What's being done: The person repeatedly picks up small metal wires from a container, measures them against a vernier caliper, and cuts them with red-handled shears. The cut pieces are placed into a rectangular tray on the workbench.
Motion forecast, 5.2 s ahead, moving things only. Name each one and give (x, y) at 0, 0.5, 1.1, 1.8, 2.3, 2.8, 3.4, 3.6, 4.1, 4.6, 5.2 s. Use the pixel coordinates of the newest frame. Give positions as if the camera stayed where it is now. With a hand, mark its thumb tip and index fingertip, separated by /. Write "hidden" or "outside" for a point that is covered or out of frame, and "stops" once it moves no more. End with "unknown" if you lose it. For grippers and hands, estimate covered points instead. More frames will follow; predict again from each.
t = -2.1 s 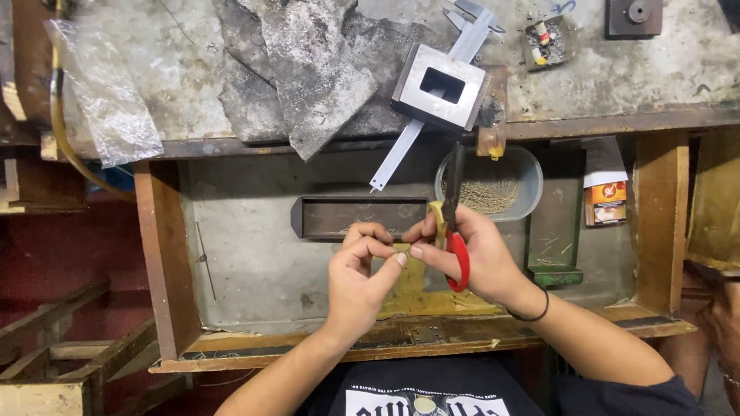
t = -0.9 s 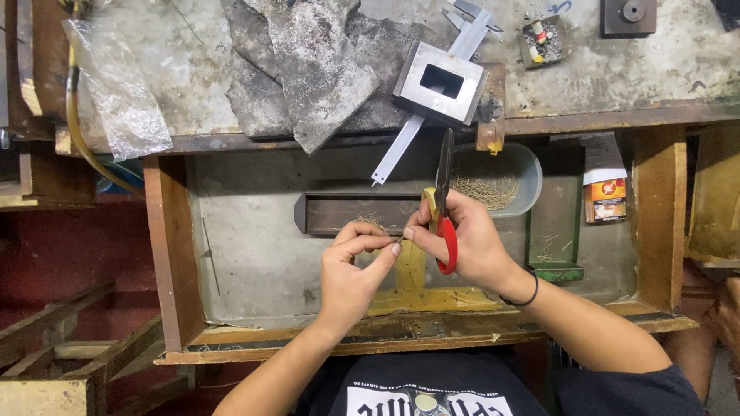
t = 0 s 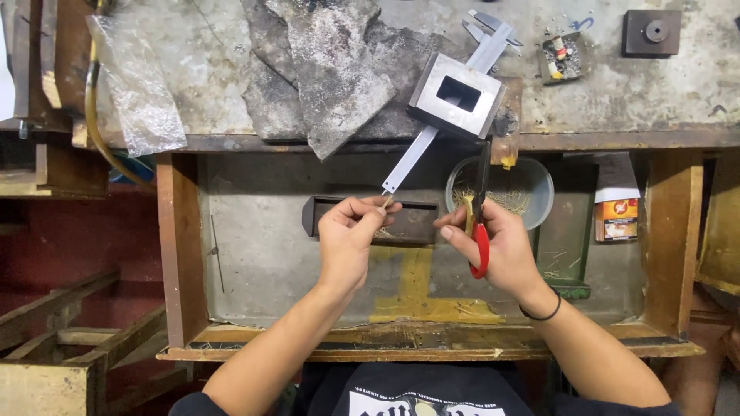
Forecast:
red and yellow handled shears: (478, 202) (476, 206) (473, 208) (471, 209) (472, 217) (457, 243) (449, 240) (446, 237) (439, 233) (435, 234) (437, 252)
small bunch of thin metal wires: (386, 203) (386, 201) (386, 200) (386, 199) (386, 199) (386, 199) (386, 198) (386, 198) (384, 199) (383, 200) (383, 221)
right hand: (442, 233)/(454, 226) (444, 232)/(457, 223) (444, 234)/(455, 225) (443, 234)/(454, 227) (450, 249)/(459, 235) (462, 270)/(473, 258) (450, 270)/(464, 262) (444, 267)/(463, 262) (437, 259)/(452, 257) (432, 258)/(449, 257) (433, 278)/(458, 278)

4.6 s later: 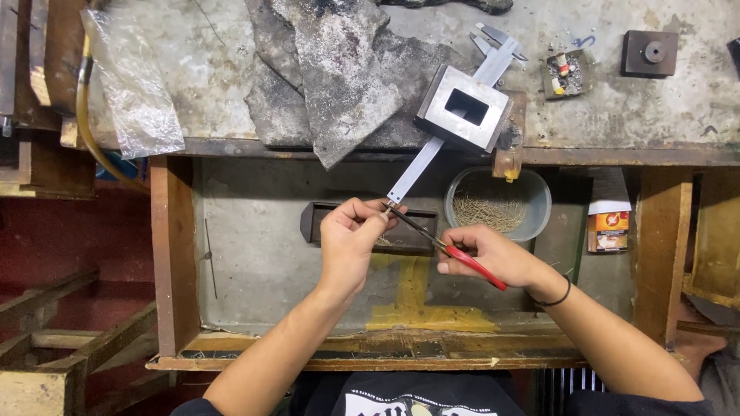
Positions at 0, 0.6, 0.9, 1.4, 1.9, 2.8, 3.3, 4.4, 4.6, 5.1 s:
red and yellow handled shears: (438, 244) (439, 261) (432, 276) (431, 278) (420, 272) (507, 354) (521, 361) (697, 254) (736, 256) (727, 250)
small bunch of thin metal wires: (388, 209) (387, 230) (386, 245) (385, 247) (379, 251) hidden hidden hidden hidden hidden
left hand: (389, 217)/(387, 219) (388, 234)/(385, 240) (385, 251)/(381, 256) (385, 251)/(381, 257) (378, 252)/(376, 255) (500, 275)/(499, 272) (559, 292)/(567, 279) (484, 205)/(487, 207) (494, 206)/(497, 202) (511, 210)/(513, 206)
right hand: (435, 267)/(451, 267) (435, 288)/(460, 288) (434, 299)/(456, 299) (433, 300)/(455, 299) (423, 296)/(444, 299) (509, 380)/(508, 346) (528, 380)/(542, 353) (652, 238)/(635, 237) (701, 240)/(657, 239) (684, 235)/(653, 235)

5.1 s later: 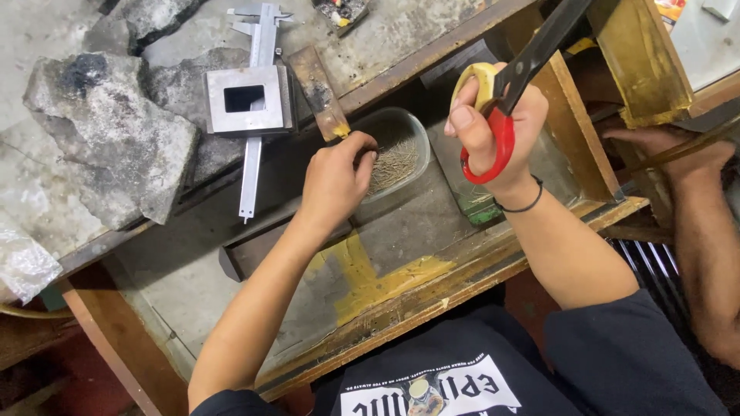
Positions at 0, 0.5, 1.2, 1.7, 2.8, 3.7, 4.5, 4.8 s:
red and yellow handled shears: (509, 92) (386, 183) (301, 234) (312, 264) (312, 267) (309, 263) (316, 268) (314, 268)
left hand: (371, 154)/(374, 149) (338, 212)/(332, 189) (281, 246)/(275, 220) (289, 245)/(280, 210) (295, 245)/(278, 209) (300, 248)/(286, 213) (295, 242)/(296, 230) (297, 243)/(300, 233)
right hand: (455, 104)/(452, 115) (359, 191)/(369, 183) (281, 247)/(285, 235) (290, 262)/(288, 249) (289, 267)/(288, 249) (284, 267)/(282, 249) (292, 255)/(293, 250) (288, 259)/(291, 250)

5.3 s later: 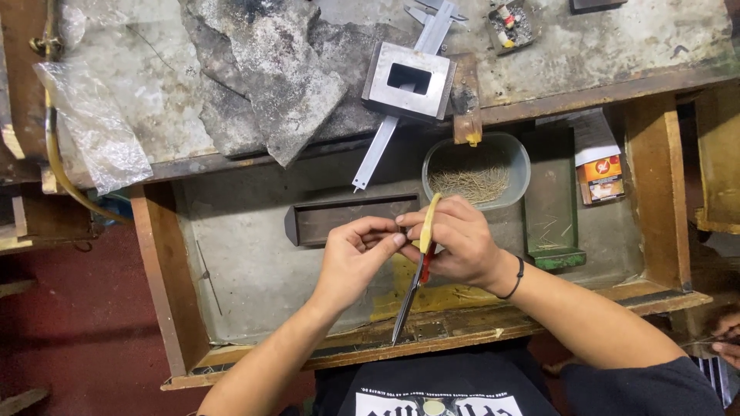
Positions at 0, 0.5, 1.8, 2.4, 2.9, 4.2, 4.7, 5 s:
red and yellow handled shears: (422, 263) (436, 219) (443, 200) (464, 184) (461, 185) (454, 190) (434, 237) (430, 234)
small bunch of thin metal wires: (404, 235) (404, 235) (405, 229) (359, 197) stops
left hand: (401, 235)/(403, 225) (405, 240)/(406, 234) (402, 232)/(398, 236) (358, 206)/(353, 214) (360, 204)/(354, 211) stops
right hand: (395, 242)/(407, 237) (406, 235)/(419, 221) (407, 222)/(420, 210) (428, 200)/(441, 186) (424, 200)/(436, 189) (422, 211)/(432, 196) (436, 265)/(453, 257) (430, 258)/(448, 252)

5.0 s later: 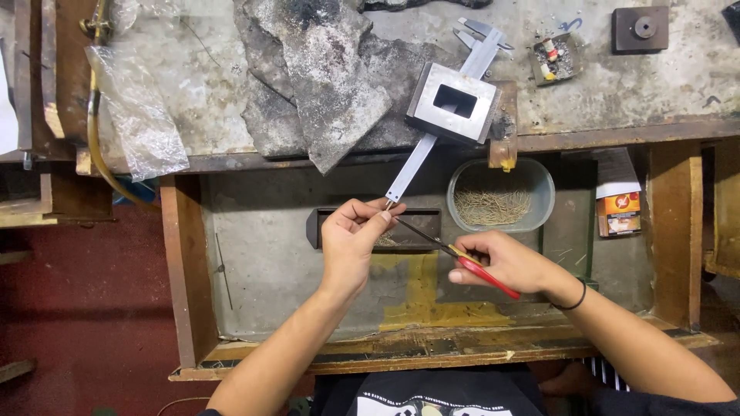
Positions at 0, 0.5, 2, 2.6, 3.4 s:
red and yellow handled shears: (451, 251) (445, 243) (440, 269) (421, 268) (664, 249)
small bunch of thin metal wires: (390, 206) (389, 207) (388, 244) (375, 251) hidden
left hand: (388, 213)/(383, 217) (389, 213)/(384, 216) (388, 247)/(381, 253) (378, 257)/(375, 260) (556, 282)/(567, 273)
right hand: (449, 275)/(467, 271) (441, 266)/(462, 264) (439, 294)/(467, 290) (421, 290)/(446, 292) (649, 256)/(638, 241)

